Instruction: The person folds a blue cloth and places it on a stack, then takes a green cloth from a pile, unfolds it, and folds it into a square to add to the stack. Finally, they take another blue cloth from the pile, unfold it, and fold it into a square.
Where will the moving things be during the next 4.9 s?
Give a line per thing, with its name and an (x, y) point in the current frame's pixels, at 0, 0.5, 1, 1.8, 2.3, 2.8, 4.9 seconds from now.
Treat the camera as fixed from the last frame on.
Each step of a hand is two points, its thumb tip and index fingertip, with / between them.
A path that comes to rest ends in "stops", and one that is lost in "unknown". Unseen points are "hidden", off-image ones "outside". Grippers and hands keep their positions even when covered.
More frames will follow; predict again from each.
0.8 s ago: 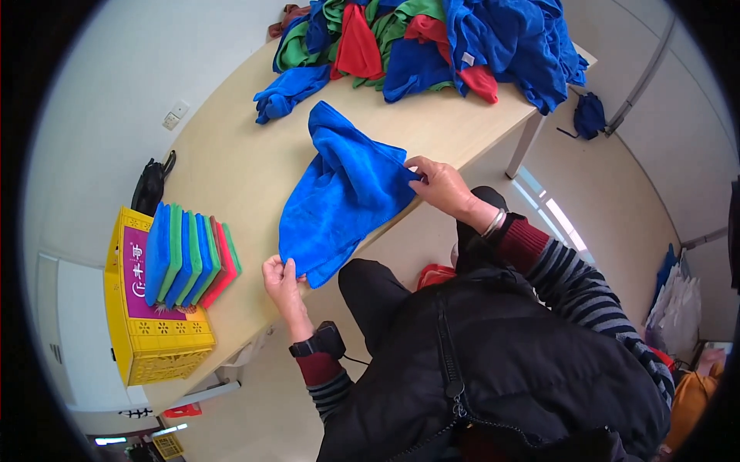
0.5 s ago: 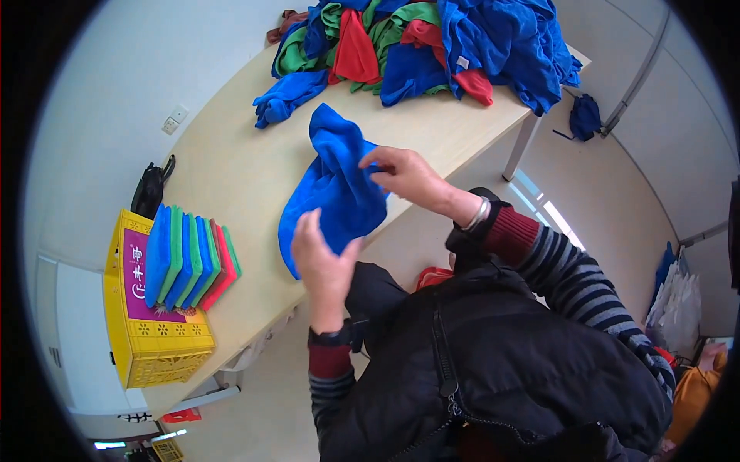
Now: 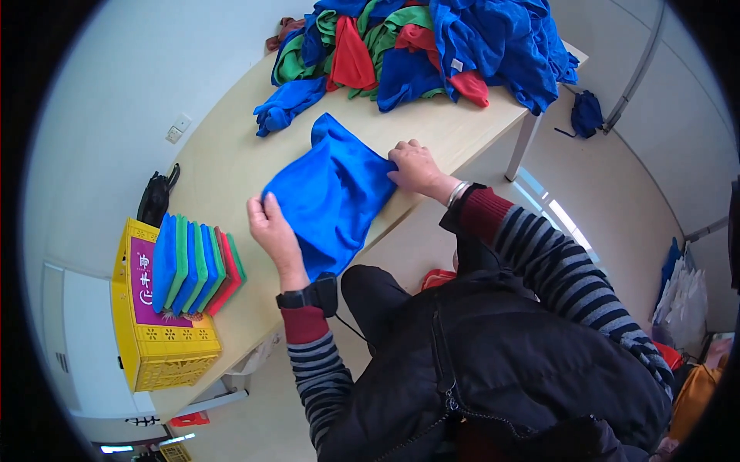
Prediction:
blue cloth: (328, 194) (295, 154) (301, 169) (331, 200) (354, 219) (333, 193) (269, 205)
left hand: (266, 194)/(270, 197) (109, 249)/(116, 241) (111, 282)/(116, 277) (186, 205)/(190, 213) (319, 190)/(317, 197) (343, 210)/(338, 208) (171, 215)/(165, 211)
right hand: (393, 170)/(396, 155) (426, 35)/(427, 36) (444, 43)/(442, 42) (364, 80)/(373, 86) (331, 186)/(336, 190) (343, 194)/(348, 204) unknown

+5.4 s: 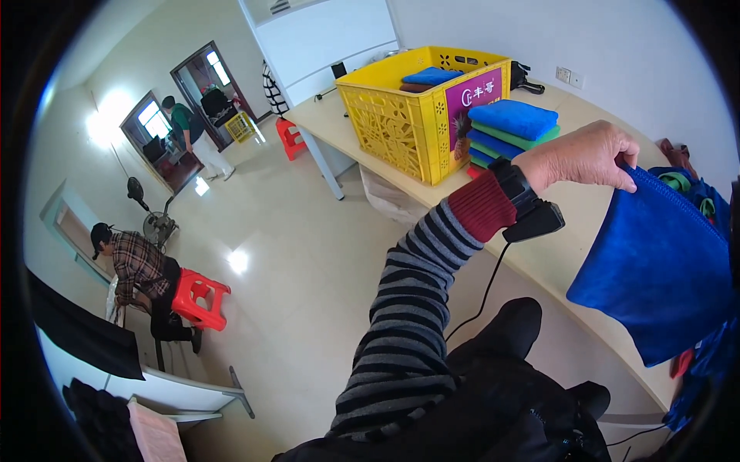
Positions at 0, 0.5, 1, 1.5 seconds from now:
blue cloth: (659, 263) (662, 271) (646, 225) (619, 255)
left hand: (632, 193)/(625, 178) (625, 164)/(626, 151) (581, 80)/(579, 83) (654, 157)/(659, 145)

